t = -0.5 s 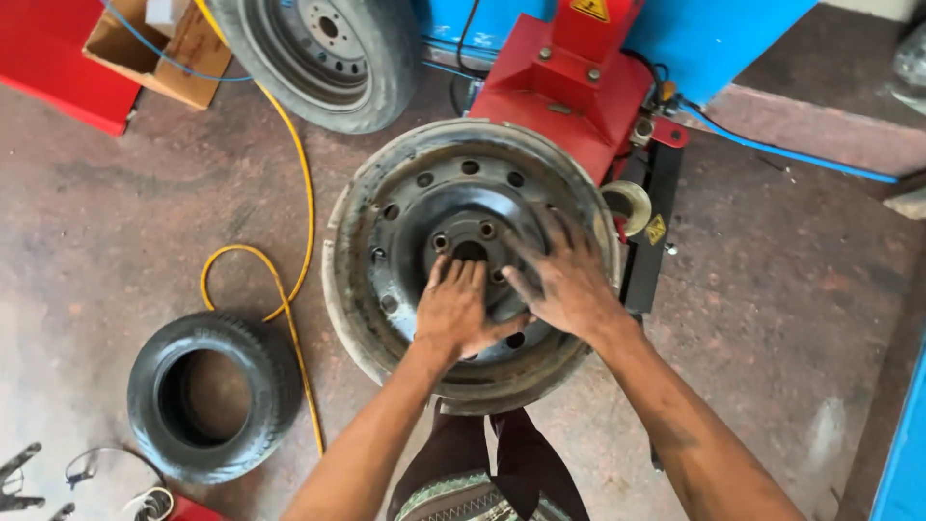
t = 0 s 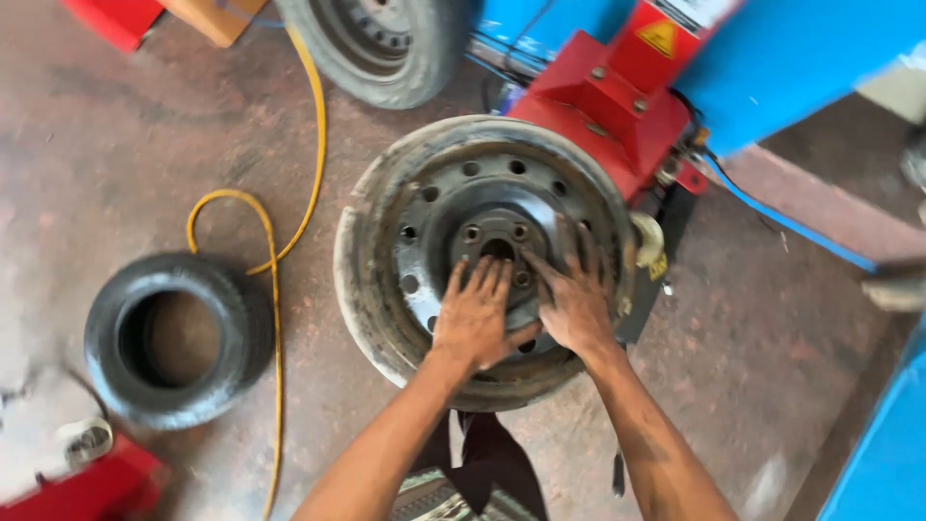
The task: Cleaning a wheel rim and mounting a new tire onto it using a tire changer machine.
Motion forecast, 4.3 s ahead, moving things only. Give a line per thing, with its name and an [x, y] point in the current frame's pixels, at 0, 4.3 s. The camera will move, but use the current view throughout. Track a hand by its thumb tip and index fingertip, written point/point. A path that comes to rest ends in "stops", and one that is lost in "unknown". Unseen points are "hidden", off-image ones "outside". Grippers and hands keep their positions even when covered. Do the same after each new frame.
black steel wheel rim: [498, 255] [480, 281]
right hand: [538, 282]/[520, 249] [624, 253]/[631, 256]

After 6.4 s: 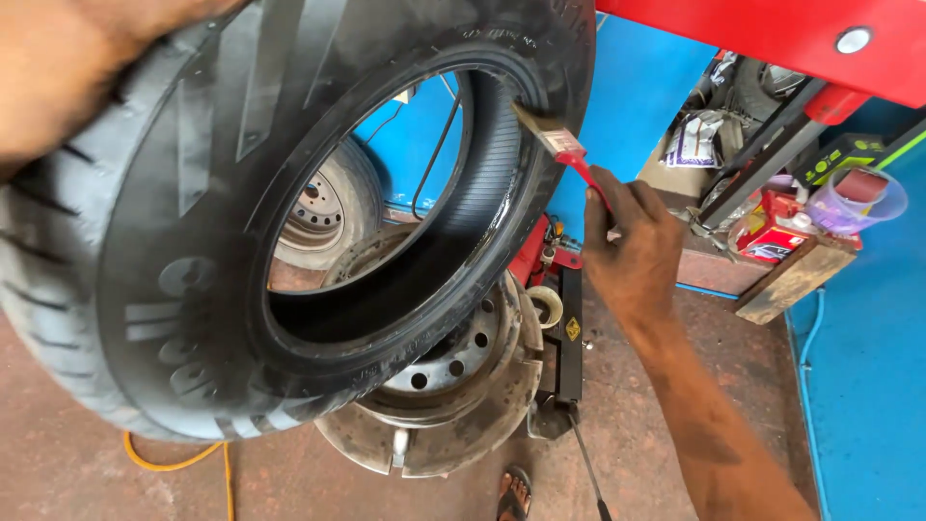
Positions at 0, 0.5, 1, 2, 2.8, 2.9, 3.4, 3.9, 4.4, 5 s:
red-handled paintbrush: [567, 151] [394, 369] [513, 139] [547, 142] [528, 191] [504, 239] [425, 164] [365, 186] [479, 271] [497, 114]
right hand: [591, 200]/[589, 178] [421, 384]/[413, 372] [561, 203]/[538, 213] [561, 175]/[559, 144] [544, 244]/[547, 209] [523, 284]/[522, 271] [488, 184]/[471, 203] [423, 219]/[392, 220] [508, 286]/[506, 274] [533, 191]/[516, 165]

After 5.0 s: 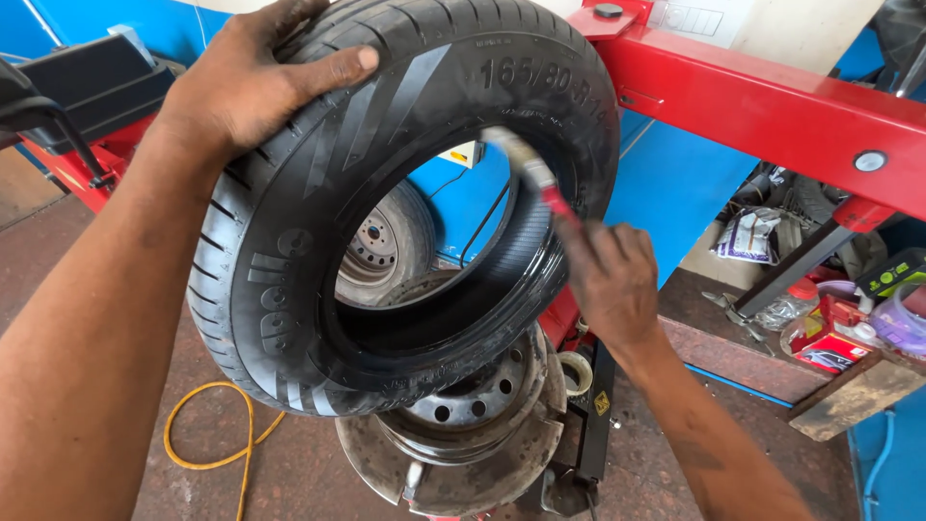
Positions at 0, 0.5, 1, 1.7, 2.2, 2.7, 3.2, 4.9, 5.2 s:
black Apollo tire: [411, 217] [416, 218] [417, 217] [416, 218] [439, 216] [478, 212] [404, 375] hidden hidden
red-handled paintbrush: [544, 182] [415, 352] [571, 233] [480, 341] [634, 206] [837, 322] hidden [581, 381] [611, 361]
right hand: [567, 248]/[554, 224] [457, 347]/[459, 352] [591, 268]/[583, 270] [507, 367]/[499, 345] [669, 259]/[665, 234] [838, 328]/[812, 318] outside [593, 392]/[585, 384] [597, 399]/[596, 395]

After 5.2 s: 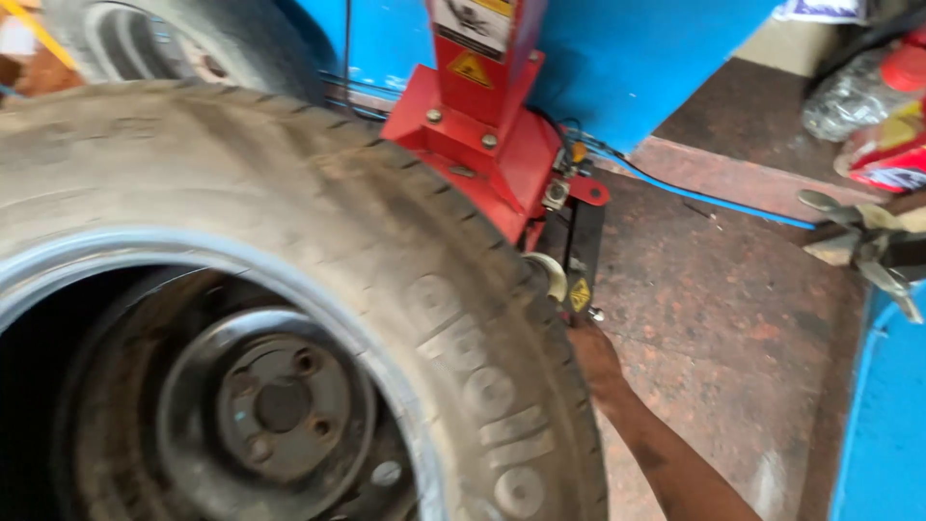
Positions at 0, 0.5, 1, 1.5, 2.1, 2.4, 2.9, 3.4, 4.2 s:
black Apollo tire: hidden hidden [264, 444] outside outside outside outside outside outside
red-handled paintbrush: [588, 303] [703, 292] [85, 382] outside outside outside [247, 477] outside outside
right hand: [567, 333]/[565, 321] [724, 348]/[705, 343] [107, 440]/[138, 398] outside outside [21, 438]/[8, 393] outside/[261, 496] outside/[9, 502] outside

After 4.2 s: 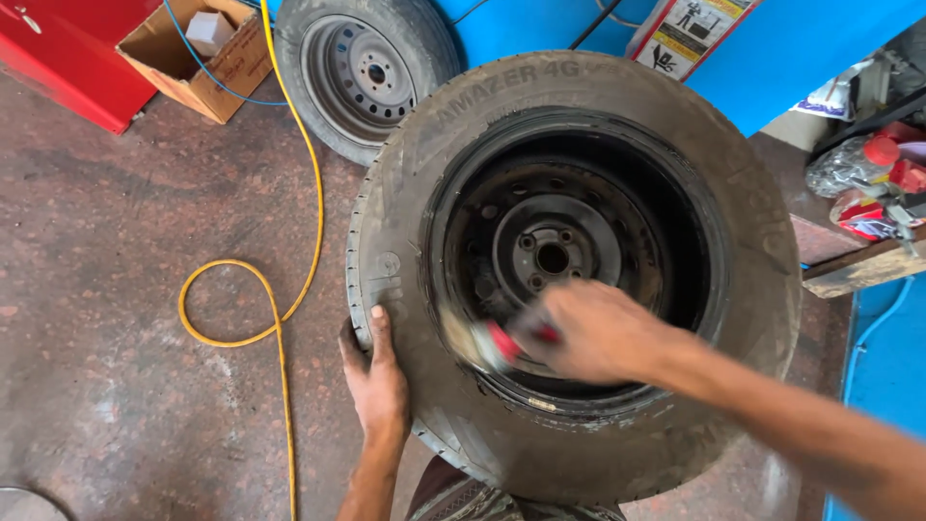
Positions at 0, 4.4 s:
black Apollo tire: [574, 272] [620, 269]
left hand: [377, 314]/[359, 311] [552, 283]/[451, 265]
right hand: [534, 339]/[520, 330] outside

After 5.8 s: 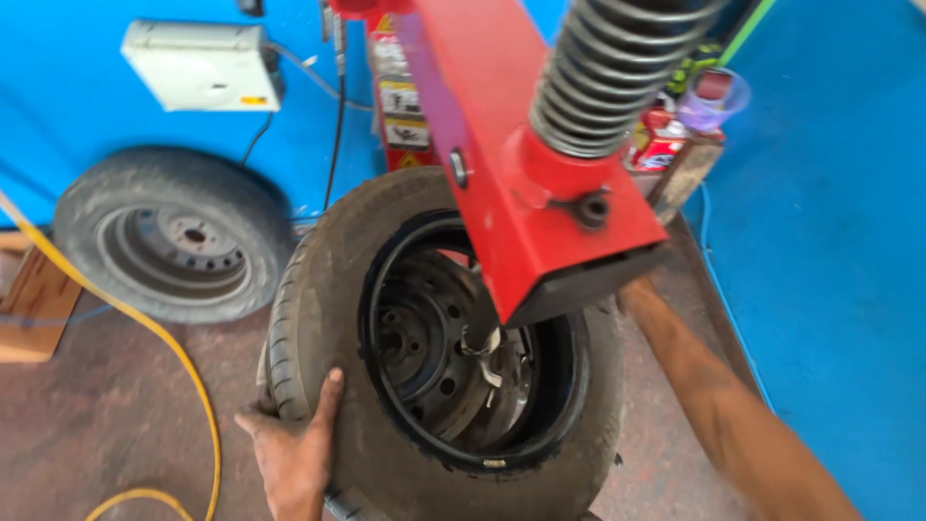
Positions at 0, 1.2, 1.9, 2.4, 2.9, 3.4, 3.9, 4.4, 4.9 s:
black Apollo tire: [451, 350] [384, 375] [341, 351] [347, 340] [358, 349] [352, 336] [349, 336] [357, 341] [361, 336]
black steel wheel rim: [402, 342] [402, 342] [402, 342] [402, 342] [402, 342] [402, 342] [388, 364] stops
left hand: [341, 378]/[254, 410] [198, 479]/[171, 475] [192, 289]/[171, 286] [252, 223]/[243, 203] [280, 247]/[285, 205] [278, 292]/[289, 220] [289, 280]/[302, 214] [323, 263]/[354, 204] [349, 253]/[390, 201]
right hand: [636, 207]/[585, 187] [561, 486]/[584, 506] [491, 373]/[533, 332] [452, 427]/[526, 408] [454, 437]/[536, 421] [479, 415]/[538, 385] [472, 413]/[536, 394] [441, 445]/[525, 450] [416, 458]/[497, 478]

